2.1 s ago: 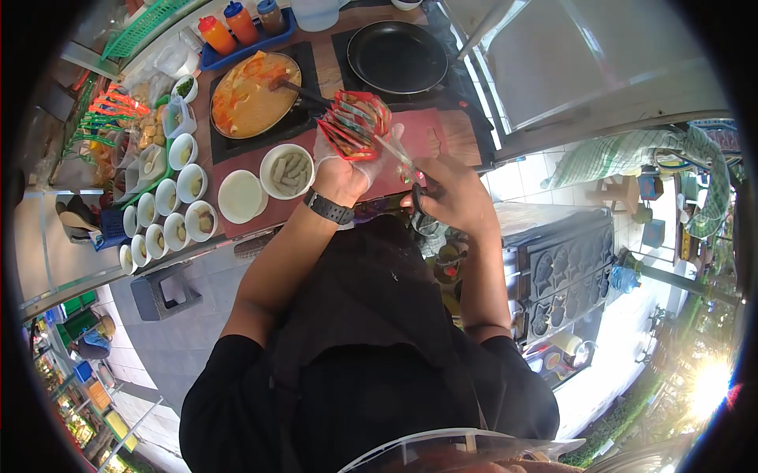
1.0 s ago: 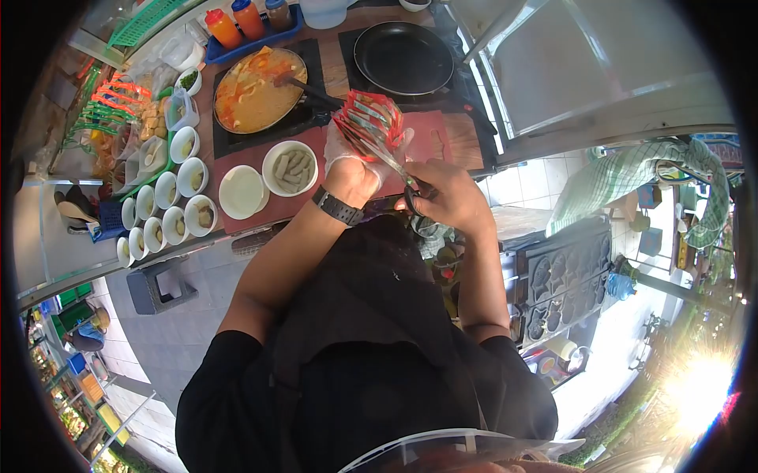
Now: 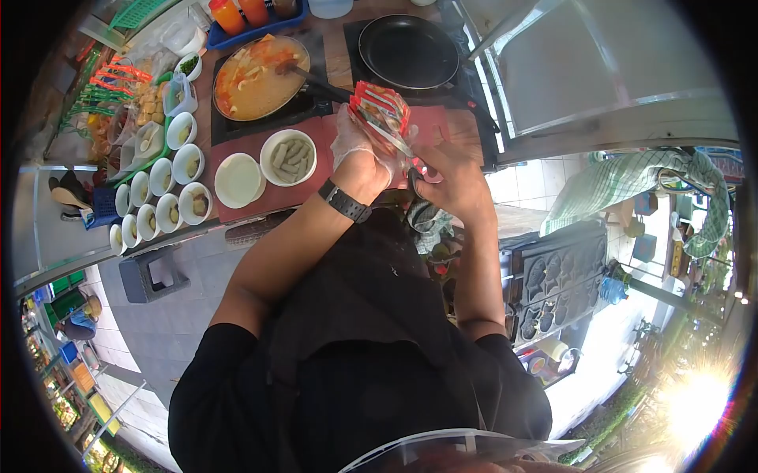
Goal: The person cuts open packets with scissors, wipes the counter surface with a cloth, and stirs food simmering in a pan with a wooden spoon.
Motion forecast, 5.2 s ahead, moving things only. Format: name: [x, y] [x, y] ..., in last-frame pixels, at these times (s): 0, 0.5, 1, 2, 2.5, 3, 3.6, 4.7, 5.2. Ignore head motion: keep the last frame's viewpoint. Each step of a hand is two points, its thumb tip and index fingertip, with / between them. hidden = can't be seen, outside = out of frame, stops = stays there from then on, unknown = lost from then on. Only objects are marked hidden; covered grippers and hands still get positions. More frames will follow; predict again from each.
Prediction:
black-handled scissors: [410, 160] [411, 160] [411, 152] [407, 160] [409, 157] [411, 159] [413, 170] [408, 175] [405, 166]
right hand: [417, 184]/[416, 152] [416, 180]/[414, 147] [415, 179]/[419, 142] [418, 188]/[416, 156] [418, 185]/[415, 151] [421, 186]/[417, 153] [422, 199]/[421, 164] [414, 200]/[417, 164] [415, 192]/[416, 157]

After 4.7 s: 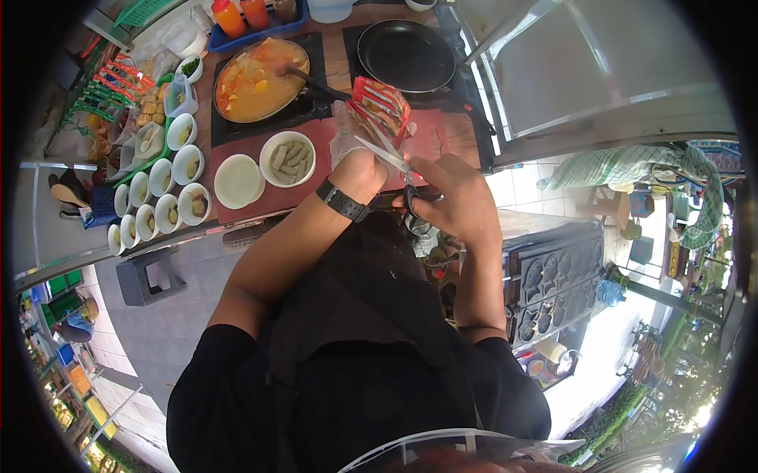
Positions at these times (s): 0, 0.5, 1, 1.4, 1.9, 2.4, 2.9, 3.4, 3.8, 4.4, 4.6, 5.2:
black-handled scissors: [406, 174] [403, 165] [398, 158] [400, 160] [417, 165] [407, 176] [406, 177] [404, 174] [406, 174] [407, 166] [407, 164] [430, 148]
right hand: [412, 199]/[414, 164] [413, 191]/[413, 157] [405, 189]/[407, 156] [408, 190]/[407, 155] [408, 197]/[422, 161] [403, 213]/[416, 171] [407, 208]/[411, 171] [402, 210]/[411, 171] [400, 208]/[410, 170] [412, 195]/[413, 163] [414, 194]/[415, 163] [429, 185]/[430, 153]

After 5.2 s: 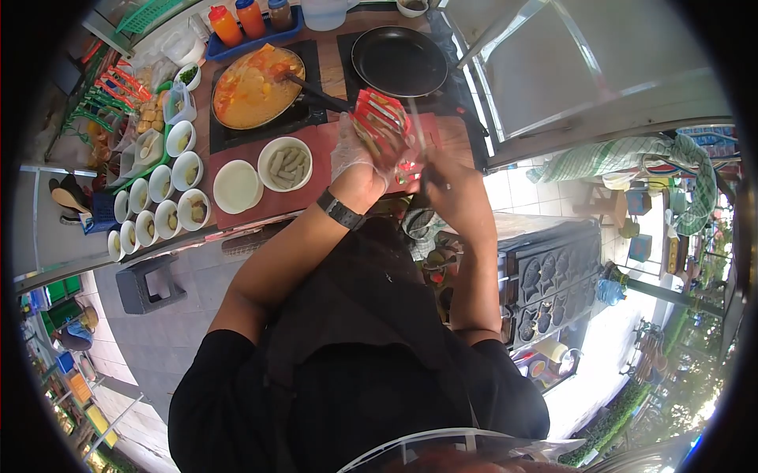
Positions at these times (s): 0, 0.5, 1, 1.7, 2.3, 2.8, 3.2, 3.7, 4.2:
bunch of red seasoning packets: [383, 125] [345, 140] [289, 168] [131, 198] [113, 145] hidden hidden hidden hidden
black-handled scissors: [422, 148] [428, 144] [419, 150] [406, 158] stops
left hand: [339, 117]/[377, 107] [320, 126]/[351, 115] [248, 158]/[278, 138] [106, 220]/[118, 199] [123, 169]/[121, 167] [115, 181]/[114, 179] [116, 179]/[116, 175] [113, 177]/[114, 176] [123, 177]/[123, 176]
right hand: [422, 185]/[422, 153] [435, 160]/[436, 152] [344, 182]/[368, 122] [126, 222]/[121, 185] [108, 165]/[110, 135] [108, 172]/[100, 150] [105, 173]/[100, 157] [106, 167]/[103, 155] [99, 168]/[101, 160]

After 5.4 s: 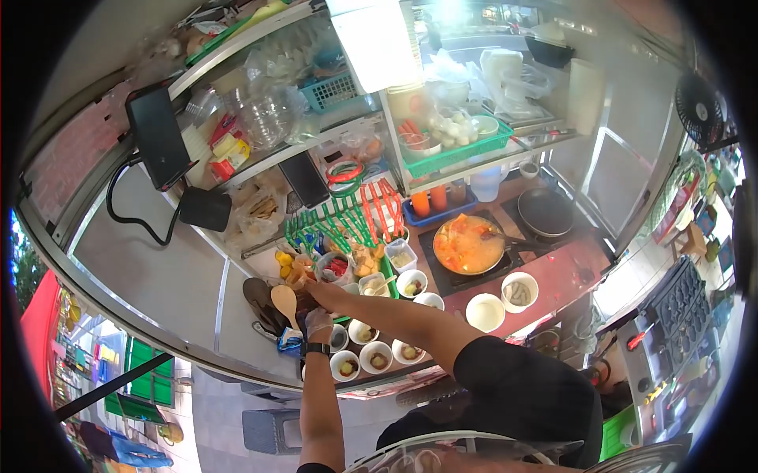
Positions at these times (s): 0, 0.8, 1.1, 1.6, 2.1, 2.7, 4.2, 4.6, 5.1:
black-handled scissors: [578, 269] [578, 269] [578, 269] [582, 267] [620, 294] [684, 256] [606, 312] hidden hidden
left hand: [326, 308]/[319, 297] [324, 307]/[317, 297] [323, 312]/[319, 312] [510, 321]/[511, 314] [606, 289]/[607, 294] [643, 230]/[636, 231] [629, 273]/[628, 269] [505, 381]/[503, 377] [482, 389]/[486, 389]
right hand: [312, 298]/[303, 286] [312, 296]/[307, 288] [350, 310]/[341, 297] [575, 278]/[584, 266] [611, 301]/[618, 292] [684, 261]/[680, 264] [617, 316]/[607, 318] [326, 334]/[326, 324] [284, 346]/[286, 346]

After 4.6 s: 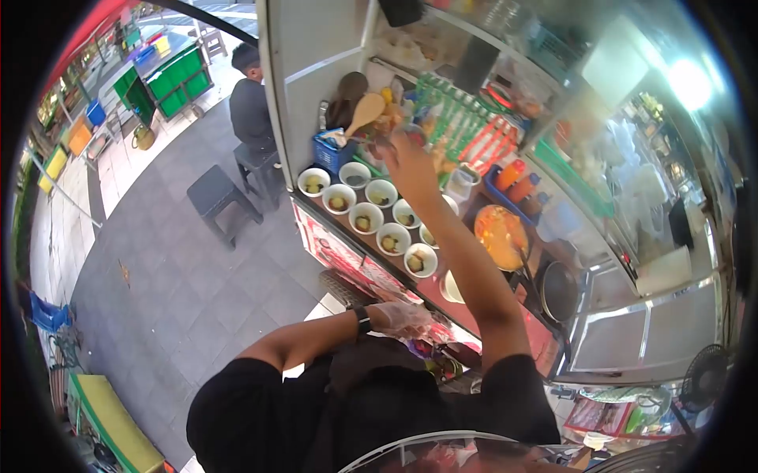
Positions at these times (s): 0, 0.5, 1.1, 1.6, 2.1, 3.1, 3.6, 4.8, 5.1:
grey-green wiping cloth: [473, 390] [473, 390] [473, 390] [473, 390] [473, 390] [473, 390] [508, 383] [480, 378] [489, 368]
left hand: [419, 340]/[419, 337] [400, 325]/[401, 330] [489, 347]/[496, 361] [500, 345]/[508, 353] [478, 335]/[486, 340] [416, 341]/[414, 349] [490, 363]/[503, 352] [488, 346]/[494, 326] [485, 342]/[495, 326]
right hand: [382, 150]/[392, 145] [325, 137]/[326, 139] [531, 327]/[537, 319] [531, 354]/[548, 350] [491, 351]/[501, 338] [459, 401]/[473, 401] [517, 395]/[526, 389] [496, 372]/[502, 363] [495, 370]/[509, 366]

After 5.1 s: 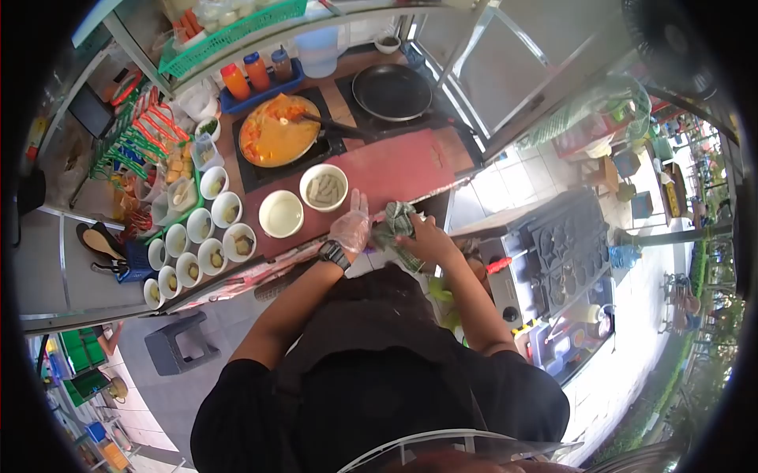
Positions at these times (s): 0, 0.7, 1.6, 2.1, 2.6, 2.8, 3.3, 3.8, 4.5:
grey-green wiping cloth: [398, 233] [433, 220] [398, 228] stops
wooden spoon with dark handle: [317, 119] [317, 119] [304, 116] [292, 100] [275, 119] [279, 128] [301, 104] [284, 125] [277, 108]
left hand: [368, 217]/[360, 194] [331, 215]/[327, 210] [324, 214]/[312, 187] [295, 233]/[284, 211] [270, 253]/[264, 239] [261, 254]/[256, 241] [264, 247]/[260, 238] [273, 242]/[269, 235] [275, 250]/[272, 246]
right hand: [400, 232]/[415, 209] [432, 233]/[447, 220] [321, 111]/[313, 108] [300, 96]/[298, 95] [273, 113]/[274, 115] [268, 116]/[270, 117] [304, 100]/[303, 94] [295, 114]/[293, 113] [261, 81]/[261, 82]

